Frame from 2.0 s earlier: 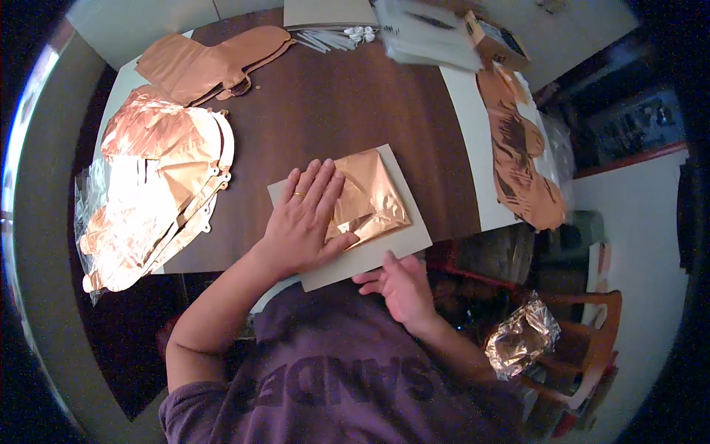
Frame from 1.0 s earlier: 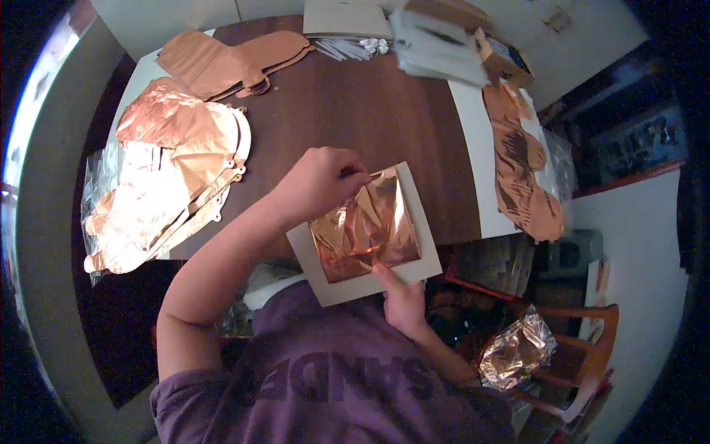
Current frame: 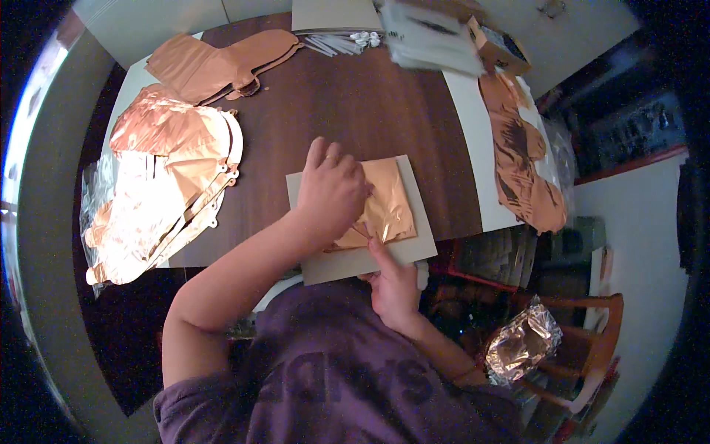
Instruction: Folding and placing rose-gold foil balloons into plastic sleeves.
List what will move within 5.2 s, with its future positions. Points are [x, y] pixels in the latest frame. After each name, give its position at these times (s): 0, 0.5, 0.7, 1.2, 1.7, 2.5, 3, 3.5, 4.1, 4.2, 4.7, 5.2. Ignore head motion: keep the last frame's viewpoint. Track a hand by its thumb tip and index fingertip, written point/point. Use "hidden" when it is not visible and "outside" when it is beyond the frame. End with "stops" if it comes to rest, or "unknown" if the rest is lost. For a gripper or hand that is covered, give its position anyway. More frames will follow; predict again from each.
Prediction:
folded rose-gold foil balloon: [371, 204] [362, 195] [362, 193] [353, 197] [342, 203] [347, 198] [357, 191] [355, 189] [359, 190] [357, 186] [358, 188] [361, 193]
grey cardboard backing card: [362, 220] [354, 211] [351, 212] [351, 212] [351, 212] [351, 212] [356, 209] [357, 233] [381, 148] [357, 176] [359, 192] [359, 192]
left hand: [367, 192]/[352, 165] [376, 214]/[346, 162] [371, 214]/[343, 164] [357, 221]/[335, 170] [344, 225]/[330, 171] [335, 247]/[342, 196] [329, 229]/[338, 186] [320, 215]/[338, 181] [323, 213]/[342, 180] [320, 214]/[340, 178] [325, 222]/[344, 179] [330, 227]/[347, 187]
right hand: [374, 243]/[370, 236] [408, 254]/[410, 266] [374, 205]/[377, 181] [357, 196]/[362, 153] [355, 198]/[362, 152] [357, 196]/[363, 150] [398, 184]/[405, 163] [418, 259]/[411, 255] [437, 194]/[439, 200] [424, 212]/[429, 219] [394, 75]/[399, 78] [390, 75]/[392, 74]

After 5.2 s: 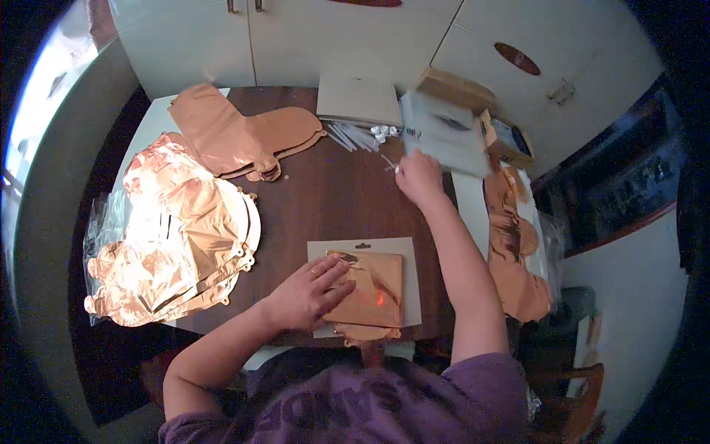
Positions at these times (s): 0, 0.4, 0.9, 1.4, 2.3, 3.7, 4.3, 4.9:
folded rose-gold foil balloon: [364, 287] [364, 280] [366, 276] [367, 275] [365, 284] [372, 273] [372, 273] [367, 278]
small white ribbon bundle: [396, 169] [445, 280] hidden hidden hidden hidden hidden hidden
left hand: [332, 313]/[352, 281] [327, 299]/[351, 272] [341, 288]/[362, 267] [337, 286]/[360, 266] [356, 327]/[370, 263] [336, 282]/[362, 259] [341, 286]/[364, 265] [342, 322]/[360, 276]
right hand: [404, 170]/[406, 169] [447, 285]/[450, 281] [377, 330]/[384, 291] [383, 311]/[380, 298] [383, 274]/[392, 243] [396, 312]/[406, 298] [354, 302]/[371, 277] [393, 268]/[399, 245]

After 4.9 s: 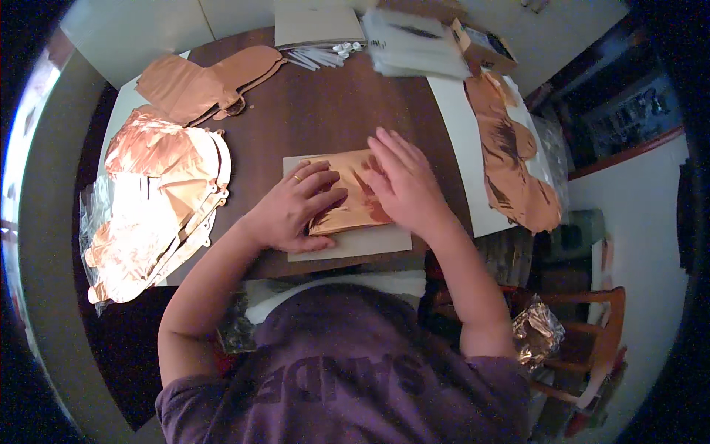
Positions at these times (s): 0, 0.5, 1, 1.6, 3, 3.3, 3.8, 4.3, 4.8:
folded rose-gold foil balloon: [349, 192] [344, 203] [343, 211] [349, 210] [404, 233] [417, 226] [413, 256] [377, 278] [373, 282]
grey cardboard backing card: [346, 206] [344, 209] [349, 217] [349, 216] [405, 232] [419, 226] [413, 255] [376, 278] [372, 282]
clear plastic sleeve with warning text: hidden hidden hidden hidden [409, 46] [413, 49] [359, 142] [338, 167] [339, 168]
left hand: [332, 247]/[342, 191] [335, 240]/[337, 171] [312, 204]/[301, 145] [356, 241]/[345, 180] [401, 47]/[398, 40] [398, 40]/[393, 38] [336, 176]/[333, 166] [340, 199]/[337, 185] [339, 197]/[336, 191]
right hand: [375, 176]/[377, 150] [355, 203]/[374, 162] [358, 209]/[371, 163] [358, 212]/[369, 164] [419, 268]/[418, 254] [440, 253]/[437, 244] [452, 263]/[450, 239] [411, 274]/[401, 254] [408, 275]/[397, 260]

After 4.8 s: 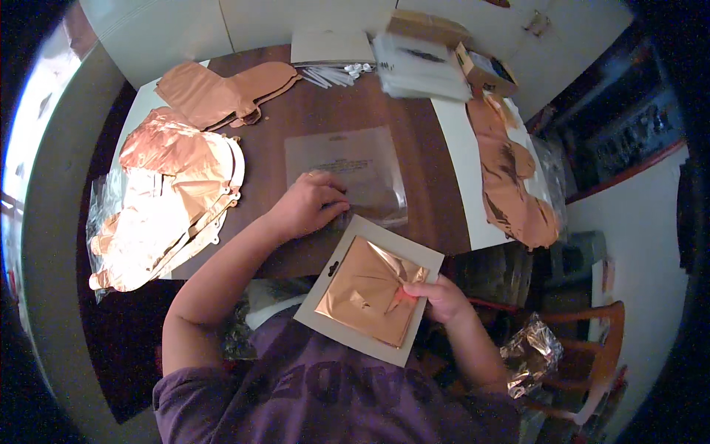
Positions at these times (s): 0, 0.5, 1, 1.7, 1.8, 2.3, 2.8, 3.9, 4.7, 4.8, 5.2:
folded rose-gold foil balloon: [372, 291] [375, 275] [373, 259] [351, 267] [344, 271] [343, 250] [334, 288] [318, 263] [313, 230] [312, 230] [317, 222]
grey cardboard backing card: [371, 291] [374, 275] [374, 258] [353, 263] [348, 266] [347, 251] [332, 295] [317, 264] [313, 237] [313, 237] [317, 230]
clear plastic sleeve with warning text: [345, 180] [342, 182] [327, 181] [324, 201] [315, 224] [338, 233] [329, 279] [316, 262] [313, 238] [313, 238] [318, 232]
left hand: [343, 208]/[340, 201] [334, 212]/[328, 206] [338, 223]/[331, 216] [335, 261]/[334, 249] [334, 262]/[345, 236] [277, 225]/[255, 190] [293, 273]/[268, 222] [268, 321]/[285, 289] [302, 300]/[308, 280] [311, 294]/[317, 277] [318, 290]/[332, 293]
right hand: [406, 285]/[396, 271] [410, 273]/[401, 250] [401, 272]/[408, 247] [373, 279]/[375, 262] [367, 284]/[368, 265] [371, 273]/[373, 260] [417, 288]/[399, 273] [340, 308]/[337, 289] [344, 285]/[340, 258] [335, 286]/[328, 258] [330, 279]/[321, 253]

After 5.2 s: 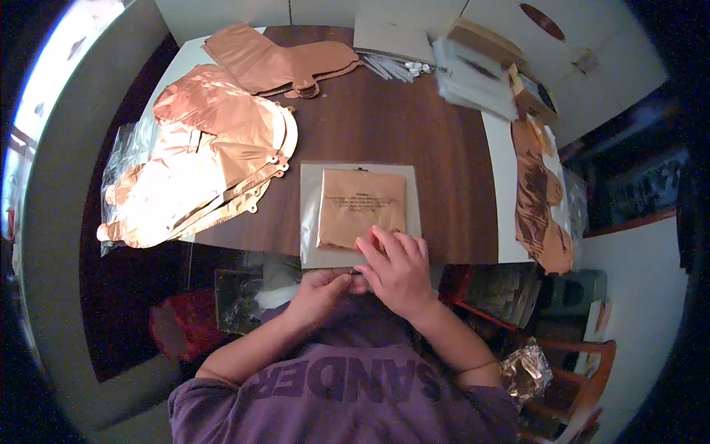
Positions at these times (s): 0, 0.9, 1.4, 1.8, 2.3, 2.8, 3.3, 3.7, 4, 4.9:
folded rose-gold foil balloon: [362, 209] [381, 207] [378, 203] stops
grey cardboard backing card: [361, 216] [377, 212] [374, 207] [374, 206] [373, 201] stops
clear plastic sleeve with warning text: [361, 219] [376, 214] [374, 210] [373, 210] [372, 206] stops
left hand: [349, 277]/[361, 282] [372, 226]/[373, 170] [345, 259]/[342, 210] [361, 255]/[369, 204] [354, 250]/[360, 228] [356, 241]/[360, 227] [355, 243]/[361, 227] [356, 249]/[362, 233] [364, 247]/[374, 220] [366, 246]/[381, 204]
right hand: [364, 268]/[363, 240] [371, 268]/[377, 243] [374, 260]/[389, 241] [396, 280]/[394, 285] [380, 286]/[384, 274] [372, 271]/[375, 251] [356, 272]/[369, 239] [392, 272]/[402, 261] [384, 284]/[394, 281] [390, 269]/[389, 258]

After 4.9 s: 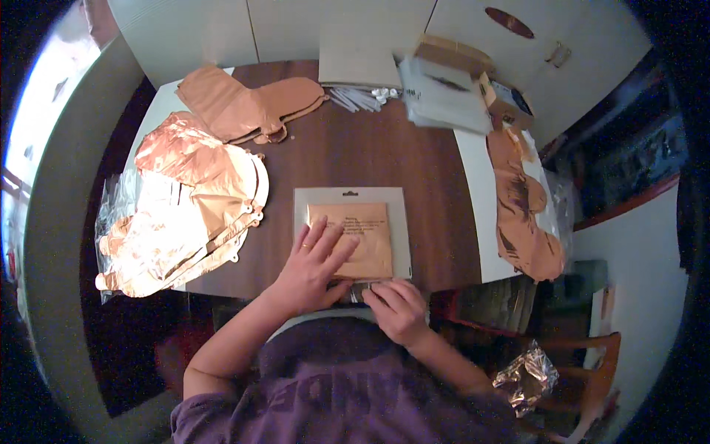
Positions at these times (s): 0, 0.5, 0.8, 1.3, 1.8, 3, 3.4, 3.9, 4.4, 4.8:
translucent plastic straw: hidden hidden hidden [345, 99] [398, 177] hidden hidden hidden hidden hidden
left hand: [345, 282]/[353, 241] [349, 284]/[359, 251] [350, 285]/[359, 252] [350, 286]/[356, 253] [343, 286]/[354, 256] [356, 285]/[359, 273] [373, 309]/[393, 272] [370, 317]/[390, 283] [371, 318]/[390, 283] [336, 308]/[345, 297]
right hand: [370, 302]/[368, 292] [350, 122]/[355, 119] [350, 113]/[353, 111] [353, 105]/[356, 101] [408, 191]/[409, 184] [401, 274]/[406, 260] [410, 293]/[413, 279] [416, 296]/[420, 292] [408, 330]/[409, 325] [395, 302]/[401, 297]

